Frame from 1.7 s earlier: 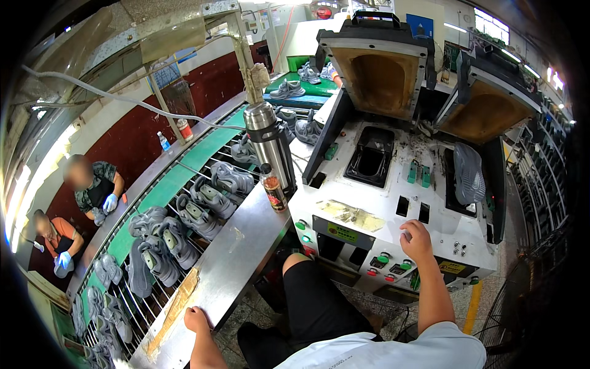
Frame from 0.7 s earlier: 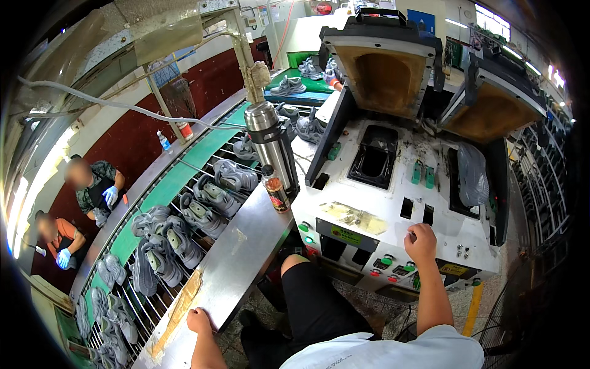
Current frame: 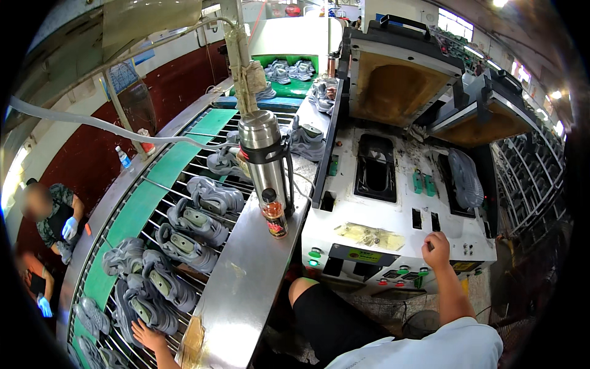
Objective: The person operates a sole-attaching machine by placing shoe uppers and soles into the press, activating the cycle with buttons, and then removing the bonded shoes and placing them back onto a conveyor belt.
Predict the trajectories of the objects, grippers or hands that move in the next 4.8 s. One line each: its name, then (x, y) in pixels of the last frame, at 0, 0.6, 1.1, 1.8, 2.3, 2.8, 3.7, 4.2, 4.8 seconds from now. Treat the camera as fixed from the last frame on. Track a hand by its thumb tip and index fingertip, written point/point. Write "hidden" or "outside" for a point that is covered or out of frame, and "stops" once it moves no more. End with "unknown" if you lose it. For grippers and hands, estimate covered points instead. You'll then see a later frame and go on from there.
grey sneaker with green last: (124, 309) (122, 309) (139, 350) (221, 322) (383, 221) (396, 155) (376, 154) stops
left hand: (156, 334)/(138, 321) (134, 325)/(124, 314) (130, 345)/(118, 342) (257, 350)/(251, 335) (275, 327)/(278, 325) (237, 338)/(241, 337) (231, 347)/(235, 346) (243, 335)/(237, 330) (280, 304)/(290, 302)
right hand: (427, 244)/(428, 243) (428, 242)/(427, 244) (424, 246)/(424, 245) (323, 307)/(309, 279) (407, 219)/(400, 219) (398, 144)/(411, 136) (344, 174)/(345, 169) (386, 225)/(382, 225) (460, 174)/(470, 163)

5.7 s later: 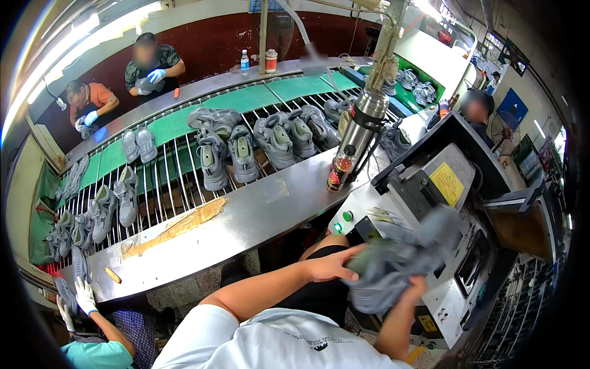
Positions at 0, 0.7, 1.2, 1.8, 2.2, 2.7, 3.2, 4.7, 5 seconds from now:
grey sneaker with green last: (404, 261) (175, 174) (219, 163) stops
grey sneaker with green last: (214, 120) (214, 120) (214, 120) (213, 123) (194, 112) (278, 248) (398, 317) (490, 269) (490, 269)
left hand: (348, 273)/(363, 247) (167, 183)/(167, 178) (185, 137)/(180, 133) (200, 139)/(197, 141) (189, 110)/(188, 110) (221, 251)/(222, 250) (353, 320)/(357, 305) (356, 287)/(358, 284) (380, 293)/(380, 293)
right hand: (412, 280)/(410, 262) (312, 264)/(312, 259) (315, 252)/(315, 250) (308, 244)/(309, 245) (326, 249)/(327, 249) (284, 272)/(252, 280) (389, 323)/(371, 293) (438, 330)/(436, 334) (421, 346)/(414, 347)

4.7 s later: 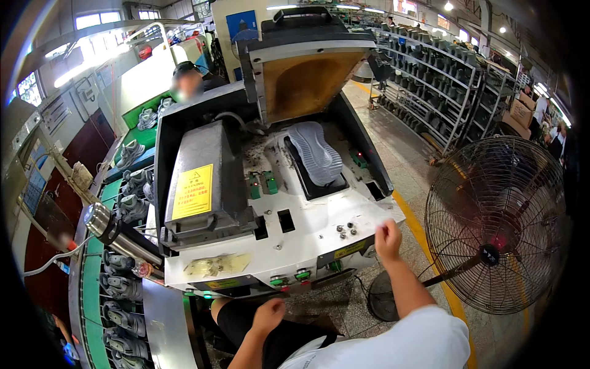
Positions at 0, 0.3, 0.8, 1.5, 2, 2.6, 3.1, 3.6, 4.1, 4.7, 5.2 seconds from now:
grey sneaker with green last: hidden hidden hidden (210, 181) (203, 168) (170, 306) outside outside outside outside outside
left hand: (282, 307)/(281, 303) (299, 285)/(302, 282) (176, 352)/(179, 356) (184, 361)/(186, 363) (181, 359)/(184, 363) outside outside outside outside unknown
right hand: (378, 227)/(382, 230) (394, 239)/(392, 247) (266, 318)/(270, 316) (193, 182)/(210, 158) (194, 196)/(210, 170) (205, 329)/(179, 312) outside (270, 316)/(268, 314) (260, 335)/(259, 333) outside outside

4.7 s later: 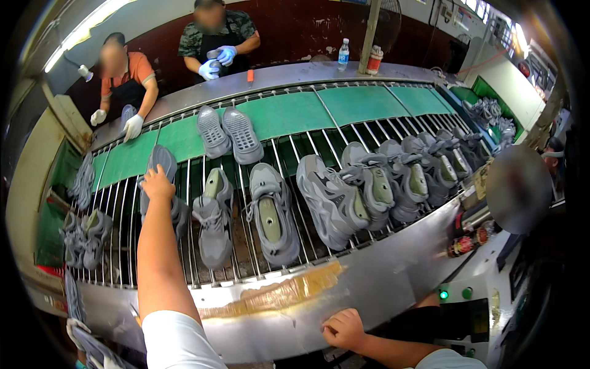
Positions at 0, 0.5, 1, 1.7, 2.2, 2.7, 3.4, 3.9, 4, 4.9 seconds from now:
grey sneaker with green last: (159, 173) (176, 163) (140, 264) hidden (538, 295) (529, 262) (541, 269) (543, 274) (542, 283) (542, 283)
left hand: (170, 187)/(158, 166) (167, 187)/(161, 159) (105, 261)/(91, 241) (445, 345)/(446, 339) (350, 298)/(350, 296) (342, 294)/(342, 293) (349, 292)/(347, 292) (355, 292)/(354, 284) (362, 294)/(358, 279) (369, 282)/(361, 281)
right hand: (328, 327)/(329, 327) (331, 325)/(332, 323) (343, 327)/(342, 323) (489, 322)/(485, 311) unknown

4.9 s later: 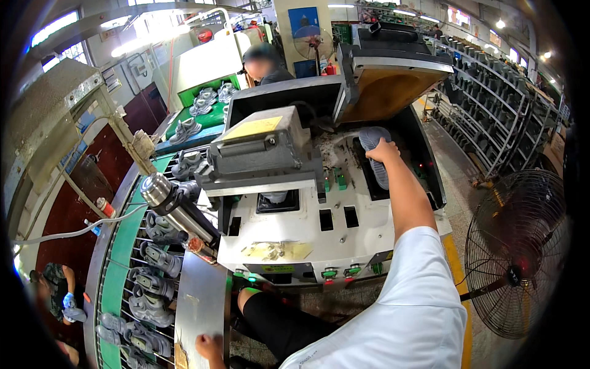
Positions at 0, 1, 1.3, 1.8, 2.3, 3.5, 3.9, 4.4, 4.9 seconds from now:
grey sneaker with green last: (379, 157) (324, 232) outside outside outside outside outside outside outside
left hand: (203, 334)/(204, 337) (251, 343)/(241, 327) outside outside outside outside outside outside outside
right hand: (369, 155)/(383, 141) (350, 249)/(334, 229) outside/(191, 367) (264, 335)/(261, 330) (362, 222)/(364, 223) (328, 305)/(326, 299) (342, 313)/(345, 308) (339, 310)/(343, 306) (341, 314)/(345, 310)

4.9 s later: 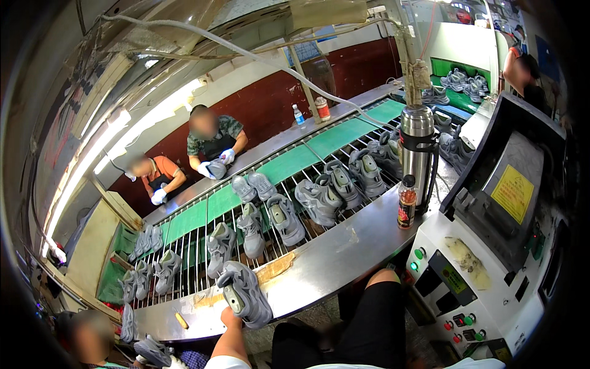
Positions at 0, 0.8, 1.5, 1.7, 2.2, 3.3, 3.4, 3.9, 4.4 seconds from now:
grey sneaker with green last: (244, 293) (246, 293) (247, 295) (245, 294) (245, 294) (244, 296) (246, 292) (248, 277) (248, 276)
left hand: (237, 305)/(236, 310) (236, 305)/(236, 308) (238, 305)/(237, 307) (236, 306)/(235, 308) (235, 306)/(235, 308) (253, 309)/(227, 304) (255, 307)/(230, 300) (255, 293)/(233, 286) (255, 292)/(234, 285)

